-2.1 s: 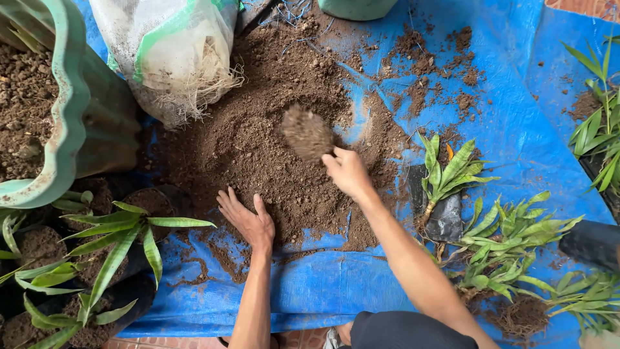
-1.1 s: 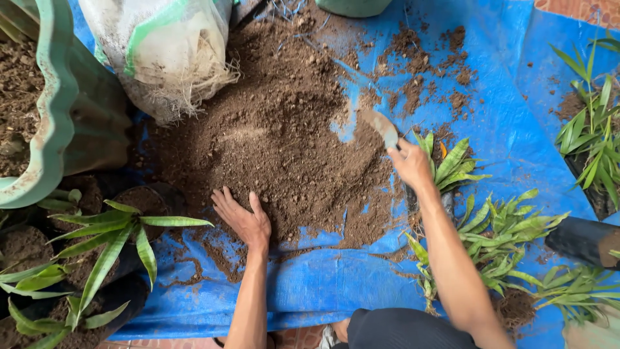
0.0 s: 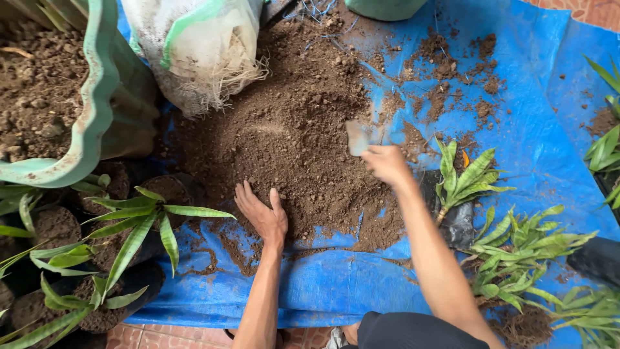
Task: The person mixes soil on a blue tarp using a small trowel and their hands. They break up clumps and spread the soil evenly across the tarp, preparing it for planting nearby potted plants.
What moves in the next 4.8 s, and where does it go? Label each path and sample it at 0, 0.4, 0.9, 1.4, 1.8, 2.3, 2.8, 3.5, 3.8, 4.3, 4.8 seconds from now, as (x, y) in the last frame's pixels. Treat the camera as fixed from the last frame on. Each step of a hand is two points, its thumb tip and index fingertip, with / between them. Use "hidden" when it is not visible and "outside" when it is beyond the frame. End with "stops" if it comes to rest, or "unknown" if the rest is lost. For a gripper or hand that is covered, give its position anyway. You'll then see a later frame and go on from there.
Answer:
small metal trowel with light blue handle: (358, 140) (319, 128) (295, 148) (316, 140) (347, 136) (354, 116) (350, 132) (298, 122) (350, 128) (319, 132) (349, 121)
left hand: (274, 190)/(244, 181) (273, 191)/(245, 182) (258, 182)/(236, 168) (280, 186)/(250, 173) (284, 193)/(257, 178) (279, 191)/(257, 177) (268, 185)/(245, 175) (242, 153)/(241, 155) (238, 165)/(235, 161) (255, 127)/(258, 145) (246, 155)/(244, 154)
right hand: (363, 153)/(370, 151) (336, 149)/(342, 142) (316, 165)/(314, 153) (326, 164)/(329, 147) (359, 151)/(361, 140) (362, 146)/(365, 135) (362, 142)/(365, 140) (315, 144)/(321, 127) (360, 140)/(368, 132) (324, 147)/(330, 139) (364, 138)/(376, 124)

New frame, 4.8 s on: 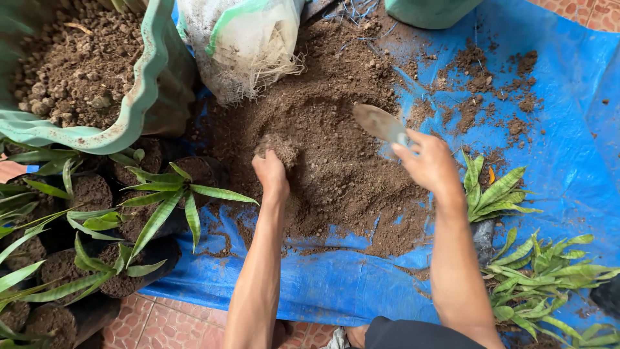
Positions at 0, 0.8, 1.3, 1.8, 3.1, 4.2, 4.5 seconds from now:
small metal trowel with light blue handle: (381, 124) (380, 153) (395, 171) (430, 182) hidden (357, 142) (342, 119)
left hand: (273, 147)/(271, 147) (297, 129)/(296, 123) (96, 44)/(37, 50) (371, 185)/(371, 167) (293, 161)/(285, 157) (283, 156)/(277, 154) (284, 133)/(278, 134)
right hand: (394, 143)/(408, 130) (393, 175)/(403, 163) (408, 191)/(408, 184) (434, 203)/(447, 203) (337, 182)/(348, 175) (356, 165)/(367, 160) (353, 151)/(365, 135)

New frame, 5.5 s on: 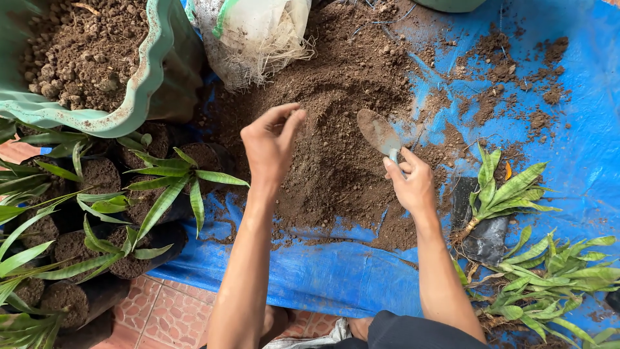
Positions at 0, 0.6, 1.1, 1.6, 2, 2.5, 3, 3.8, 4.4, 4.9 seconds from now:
small metal trowel with light blue handle: (380, 134) (382, 137) (382, 141) (383, 142) (396, 141) (390, 142) (388, 145) stops
left hand: (307, 114)/(301, 107) (65, 22)/(53, 27) (292, 150)/(280, 135) (83, 34)/outside (286, 169)/(280, 158) (284, 158)/(283, 158) (294, 125)/(294, 124) (291, 181)/(280, 175) (281, 151)/(283, 141) outside/(127, 36)
right hand: (389, 158)/(404, 150) (388, 163)/(406, 149) (386, 165)/(405, 152) (392, 165)/(406, 157) (404, 165)/(417, 158) (399, 166)/(413, 159) (396, 168)/(410, 161) stops

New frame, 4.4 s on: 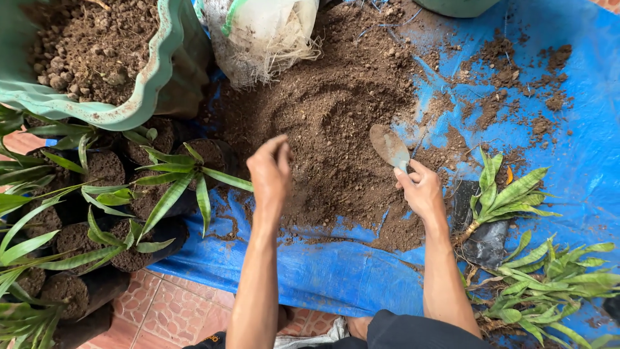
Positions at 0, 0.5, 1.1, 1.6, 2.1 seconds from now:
small metal trowel with light blue handle: (389, 147) (389, 149) (392, 144) (371, 146) (371, 146)
left hand: (286, 149)/(288, 140) outside/(141, 30) (69, 85)/(63, 42) (213, 253)/(205, 233) (224, 187)/(174, 175)
right hand: (399, 171)/(412, 165) (396, 171)/(412, 160) (399, 168)/(420, 149) (287, 177)/(274, 153) (226, 178)/(215, 144)

